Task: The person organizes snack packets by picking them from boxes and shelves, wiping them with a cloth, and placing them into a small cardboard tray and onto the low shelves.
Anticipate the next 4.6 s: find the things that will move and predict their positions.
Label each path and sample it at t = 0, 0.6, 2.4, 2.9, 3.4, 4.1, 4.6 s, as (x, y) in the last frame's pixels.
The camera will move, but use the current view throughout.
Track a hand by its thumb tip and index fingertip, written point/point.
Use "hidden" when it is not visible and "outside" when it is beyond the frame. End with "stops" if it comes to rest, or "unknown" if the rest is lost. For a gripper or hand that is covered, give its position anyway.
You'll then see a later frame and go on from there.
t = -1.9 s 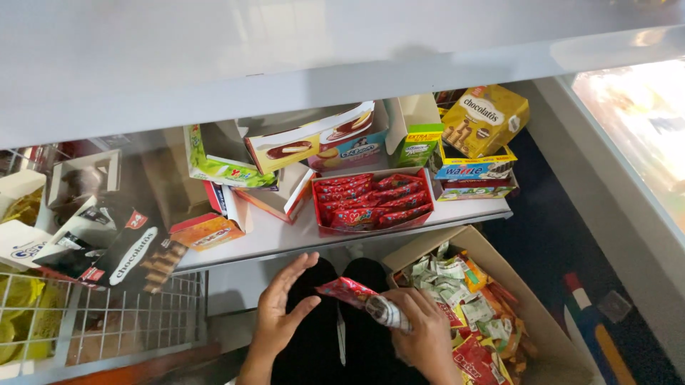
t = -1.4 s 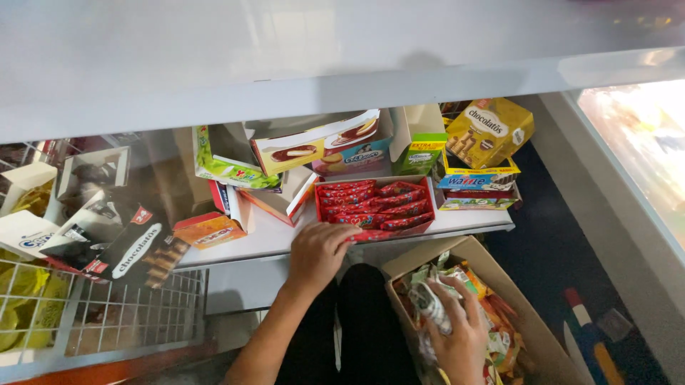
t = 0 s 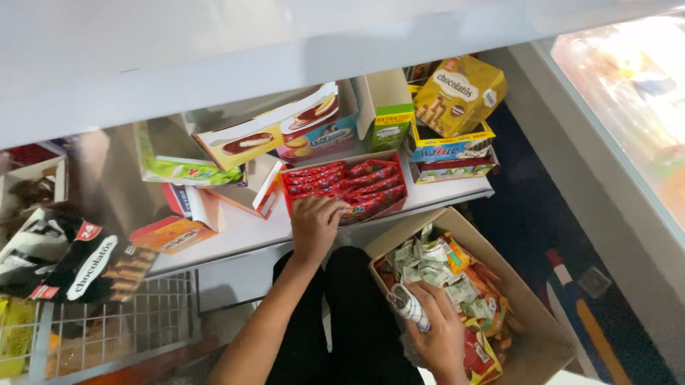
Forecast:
small red candy packet: (355, 211) (339, 214) stops
grey checked cloth: (409, 306) (371, 324) hidden (488, 369) (470, 329) (266, 323) (270, 318)
red and yellow Better packet: (479, 355) (479, 355) (479, 355) (479, 355) (446, 342) (256, 273) (250, 273)
large yellow and white chocolate pie box: (265, 126) (265, 126) (268, 92) (243, 125) stops
left hand: (347, 210)/(346, 208) (334, 220)/(339, 199) (223, 115)/(207, 110) (232, 166)/(193, 138) (347, 319)/(350, 304) (265, 295)/(299, 276) (249, 293)/(287, 275)
right hand: (410, 315)/(413, 283) (382, 338)/(373, 304) unknown

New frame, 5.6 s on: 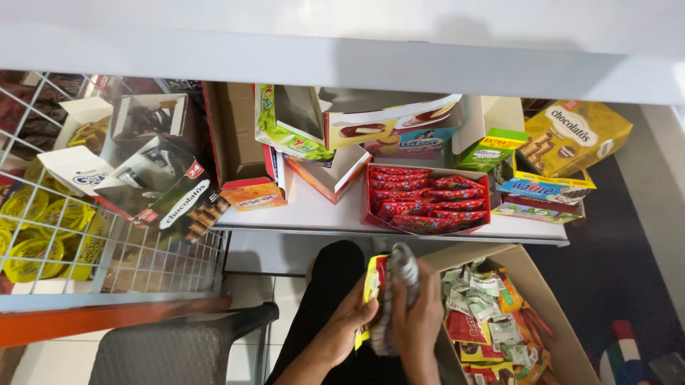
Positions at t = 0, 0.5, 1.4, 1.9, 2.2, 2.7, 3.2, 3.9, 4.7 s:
grey checked cloth: (396, 291) (399, 287) (385, 295) (377, 295) (354, 307) (391, 308) (384, 303) (410, 305) (418, 304)
red and yellow Better packet: (371, 294) (361, 283) (354, 301) (351, 300) (335, 281) (366, 276) (352, 273) (374, 265) (385, 264)
red Better cardboard tray: (241, 134) (241, 134) (241, 134) (241, 134) (241, 134) (241, 134) (241, 134) (246, 128) (158, 149)
left hand: (370, 299)/(381, 266) (339, 277)/(362, 265) (340, 294)/(375, 263) (336, 288)/(377, 266) (315, 274)/(342, 242) (357, 292)/(356, 242) (332, 282)/(350, 253) (251, 184)/(256, 170) (63, 208)/(78, 199)
right hand: (393, 283)/(409, 264) (392, 281)/(405, 262) (377, 297)/(395, 275) (375, 296)/(385, 272) (357, 305)/(364, 279) (373, 304)/(389, 282) (374, 297)/(385, 276) (394, 296)/(406, 271) (402, 301)/(415, 275)

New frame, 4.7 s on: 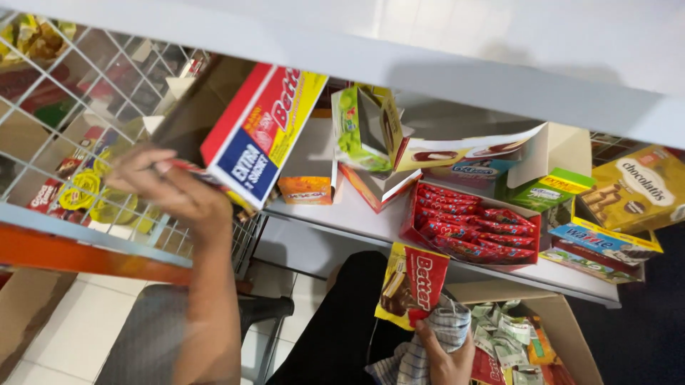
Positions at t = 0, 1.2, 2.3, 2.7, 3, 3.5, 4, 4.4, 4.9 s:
grey checked cloth: (437, 334) (415, 316) (386, 278) (421, 304) (512, 384) outside (423, 327) (401, 283) (384, 293)
red and yellow Better packet: (412, 284) (381, 307) (362, 304) (362, 305) (366, 300) (347, 291) stops
red and yellow Better packet: hidden hidden outside outside outside (459, 334) (436, 278) (360, 292) (359, 296)
red Better cardboard tray: (241, 130) (381, 283) (384, 287) (370, 291) (401, 278) (416, 264) (376, 275) stops
left hand: (158, 163)/(168, 160) (337, 320)/(334, 301) (358, 312)/(362, 309) (354, 311)/(366, 315) (373, 302)/(378, 283) (372, 284)/(376, 268) (398, 277)/(414, 259) (351, 271)/(385, 254) (349, 276)/(386, 257)
right hand: (421, 327)/(438, 304) (412, 326)/(414, 293) (388, 290)/(396, 268) (416, 300)/(439, 285) (502, 362)/(528, 361) (493, 377)/(517, 378) (428, 353)/(437, 313) (382, 292)/(409, 269) (380, 303)/(393, 280)

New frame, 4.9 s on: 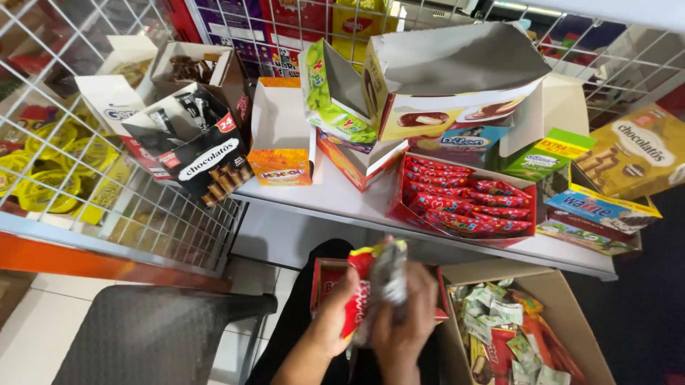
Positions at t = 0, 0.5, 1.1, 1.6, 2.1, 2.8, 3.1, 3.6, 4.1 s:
grey checked cloth: (385, 287) (346, 308) (339, 306) (344, 300) (383, 298) (361, 308) (397, 282) (378, 290) (409, 319)
red and yellow Better packet: (360, 291) (323, 260) (364, 261) (350, 250) (380, 272) (373, 258) (370, 292) (359, 271) (361, 280)
left hand: (347, 268)/(387, 245) (284, 253)/(333, 213) (327, 250)/(373, 229) (324, 248)/(361, 229) (359, 272)/(389, 267) (348, 277)/(380, 234) (356, 274)/(388, 263) (333, 259)/(374, 234) (331, 266)/(354, 228)
right hand: (382, 297)/(396, 271) (349, 316)/(363, 286) (348, 319)/(353, 285) (356, 311)/(362, 278) (386, 300)/(396, 273) (358, 315)/(380, 284) (406, 284)/(417, 260) (385, 297)/(398, 275) (405, 307)/(418, 290)

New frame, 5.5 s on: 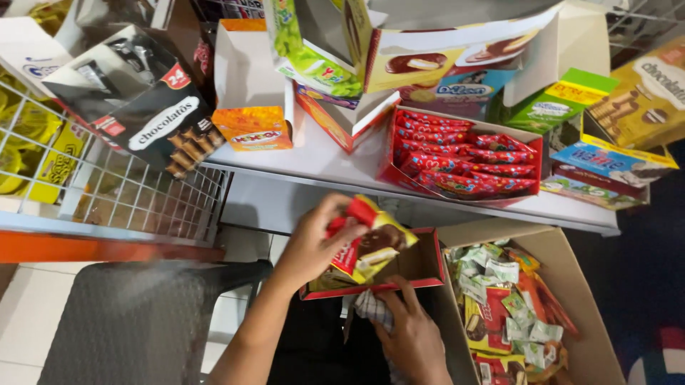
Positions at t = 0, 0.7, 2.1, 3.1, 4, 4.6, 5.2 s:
grey checked cloth: (374, 310) (395, 316) (476, 348) (476, 326) (504, 324) (390, 299) (368, 301)
red and yellow Better packet: (366, 241) (433, 270) (368, 244) stops
red and yellow Better packet: (488, 320) (488, 320) (488, 320) (488, 320) (484, 333) (401, 256) (389, 254)
red Better cardboard tray: (375, 265) (389, 262) (388, 262) (377, 260) stops
left hand: (366, 226)/(358, 201) (390, 267)/(402, 260) (390, 299)/(394, 286) (394, 318)/(399, 306) (391, 315)/(396, 300) (365, 301)/(382, 245) (353, 295)/(375, 254)
right hand: (377, 325)/(379, 290) (399, 335)/(404, 307) (473, 342)/(483, 316) (483, 326)/(483, 307) (498, 331)/(508, 309) (390, 293)/(421, 272) (377, 297)/(392, 273)

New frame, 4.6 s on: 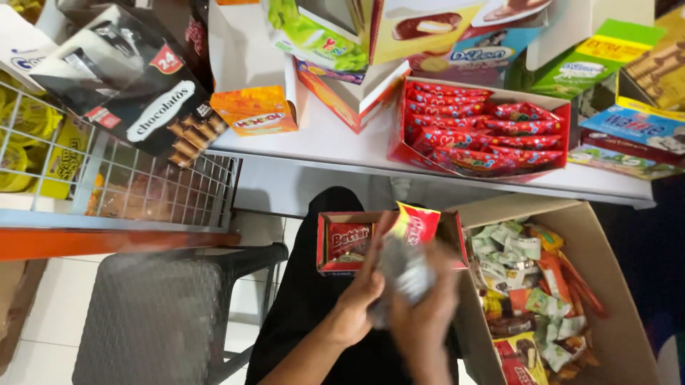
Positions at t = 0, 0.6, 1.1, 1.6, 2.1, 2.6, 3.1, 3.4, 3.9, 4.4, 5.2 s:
grey checked cloth: (401, 275) (379, 278) (394, 284) (370, 267) (365, 265) (408, 258) (419, 260) (417, 292) (367, 295) (360, 288) (349, 292)
red and yellow Better packet: (412, 230) (393, 223) (399, 230) (350, 210) (349, 206) (363, 225) (366, 230) (383, 237) (340, 253) (367, 252) (344, 237)
left hand: (375, 279)/(391, 220) (362, 272)/(384, 229) (362, 269)/(393, 231) (326, 247)/(353, 200) (328, 237)/(346, 197) (338, 246)/(368, 213) (338, 249)/(368, 223) (352, 249)/(366, 222) (329, 253)/(370, 218) (329, 268)/(370, 266) (334, 250)/(369, 210)
right hand: (402, 269)/(434, 245) (388, 274)/(403, 249) (405, 284)/(412, 253) (375, 269)/(380, 241) (373, 270)/(380, 242) (411, 250)/(426, 232) (414, 250)/(430, 233) (423, 265)/(432, 248) (366, 285)/(392, 260) (369, 288)/(376, 264) (352, 301)/(358, 274)

